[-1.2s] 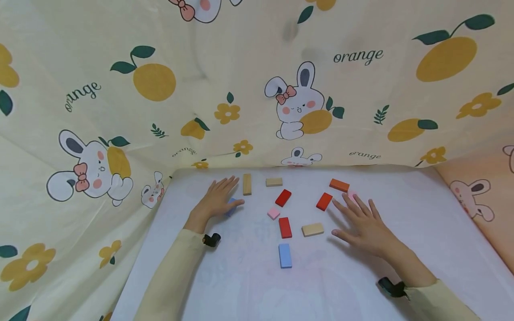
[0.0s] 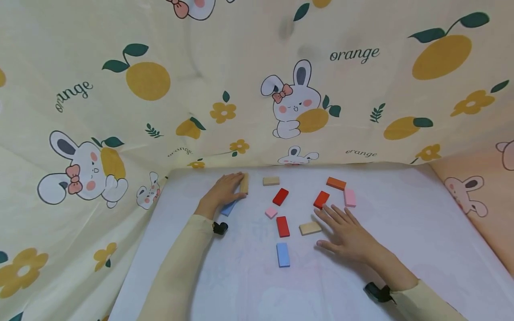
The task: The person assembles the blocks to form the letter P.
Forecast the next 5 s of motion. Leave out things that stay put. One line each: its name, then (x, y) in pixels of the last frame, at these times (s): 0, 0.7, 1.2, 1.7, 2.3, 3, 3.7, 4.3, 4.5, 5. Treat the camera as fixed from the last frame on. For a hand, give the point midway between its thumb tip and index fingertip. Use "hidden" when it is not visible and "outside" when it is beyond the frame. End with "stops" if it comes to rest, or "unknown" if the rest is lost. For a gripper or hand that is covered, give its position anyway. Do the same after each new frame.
light blue block: (228, 209) (228, 209) (228, 209) (228, 209) (228, 207) (231, 208) (238, 210) (244, 209) stops
left hand: (250, 185) (253, 187) (254, 188) (245, 194) (234, 206) (236, 209) (242, 211) (247, 210) stops
right hand: (321, 228) (313, 232) (306, 236) (303, 240) (299, 244) (292, 252) stops

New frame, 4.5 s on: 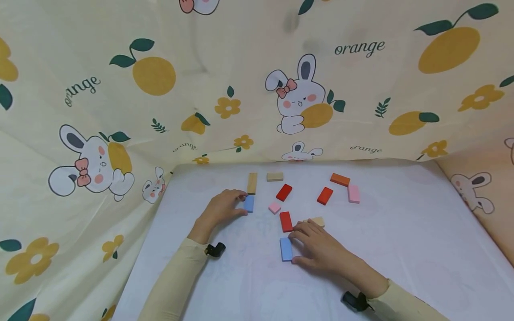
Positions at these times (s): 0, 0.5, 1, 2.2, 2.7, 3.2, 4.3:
light blue block: (286, 249) (286, 249) (285, 249) (270, 244) (259, 237) (251, 227) (249, 221)
left hand: (252, 205) (253, 204) (253, 203) (253, 189) stops
right hand: (295, 250) (295, 250) (294, 250) (279, 245) (267, 238) (261, 228) (255, 223)

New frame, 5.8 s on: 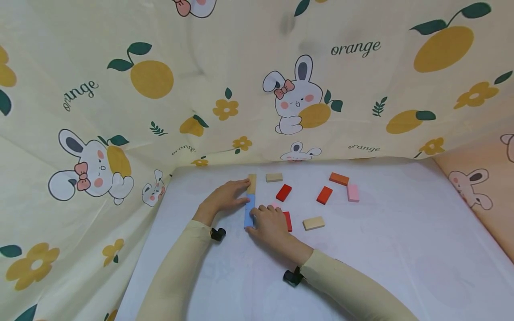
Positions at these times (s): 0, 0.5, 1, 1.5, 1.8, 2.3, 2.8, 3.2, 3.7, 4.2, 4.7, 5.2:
red block: (288, 220) (288, 220) (288, 220) (285, 222) (285, 223) (276, 234) (262, 240) (256, 241) (252, 240) (247, 239) stops
right hand: (253, 222) (263, 222) (282, 222) (290, 223) (291, 224) (282, 235) (268, 240) (262, 242) (257, 242) (253, 242) (254, 237) (276, 205)

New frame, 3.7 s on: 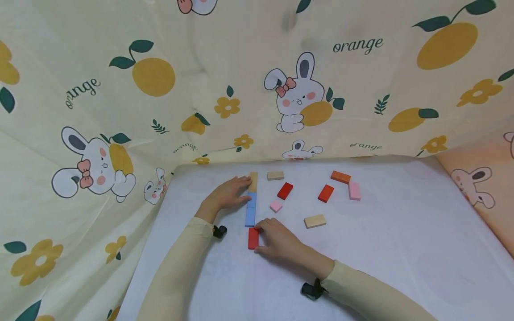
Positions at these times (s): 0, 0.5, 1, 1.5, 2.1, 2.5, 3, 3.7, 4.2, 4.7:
red block: (285, 190) (285, 190) (285, 190) (285, 190) (285, 190) (284, 191) (283, 190) (268, 208) (259, 228) (250, 250)
right hand: (259, 240) (254, 240) (255, 235) (278, 203) (290, 192) (290, 192) (289, 192) (275, 210) (266, 230) (257, 250)

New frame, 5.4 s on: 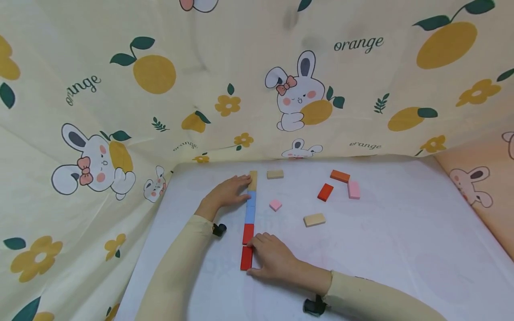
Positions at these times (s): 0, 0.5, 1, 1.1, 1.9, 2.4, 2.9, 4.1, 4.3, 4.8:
right hand: (252, 259) (253, 258) (251, 258) (250, 259) (251, 259) (256, 254) (279, 238) (330, 207) (333, 203) (336, 199)

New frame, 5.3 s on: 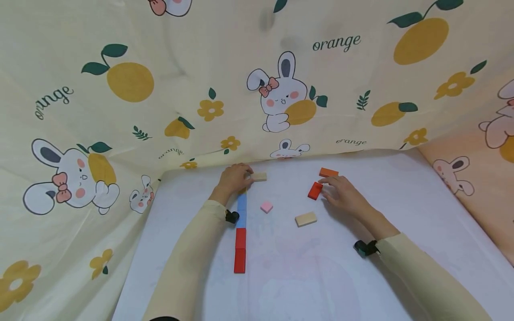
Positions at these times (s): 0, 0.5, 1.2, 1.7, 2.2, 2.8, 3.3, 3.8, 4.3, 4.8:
orange-red block: (315, 190) (314, 191) (314, 193) (308, 191) (301, 188) (292, 183) (285, 182) (278, 180) (275, 179) (272, 177)
left hand: (257, 177) (255, 177) (256, 177) (256, 177) (251, 176) (248, 180) (248, 185) stops
right hand: (326, 190) (321, 190) (322, 192) (316, 192) (309, 191) (300, 186) (293, 183) (287, 182) (283, 181) (281, 180)

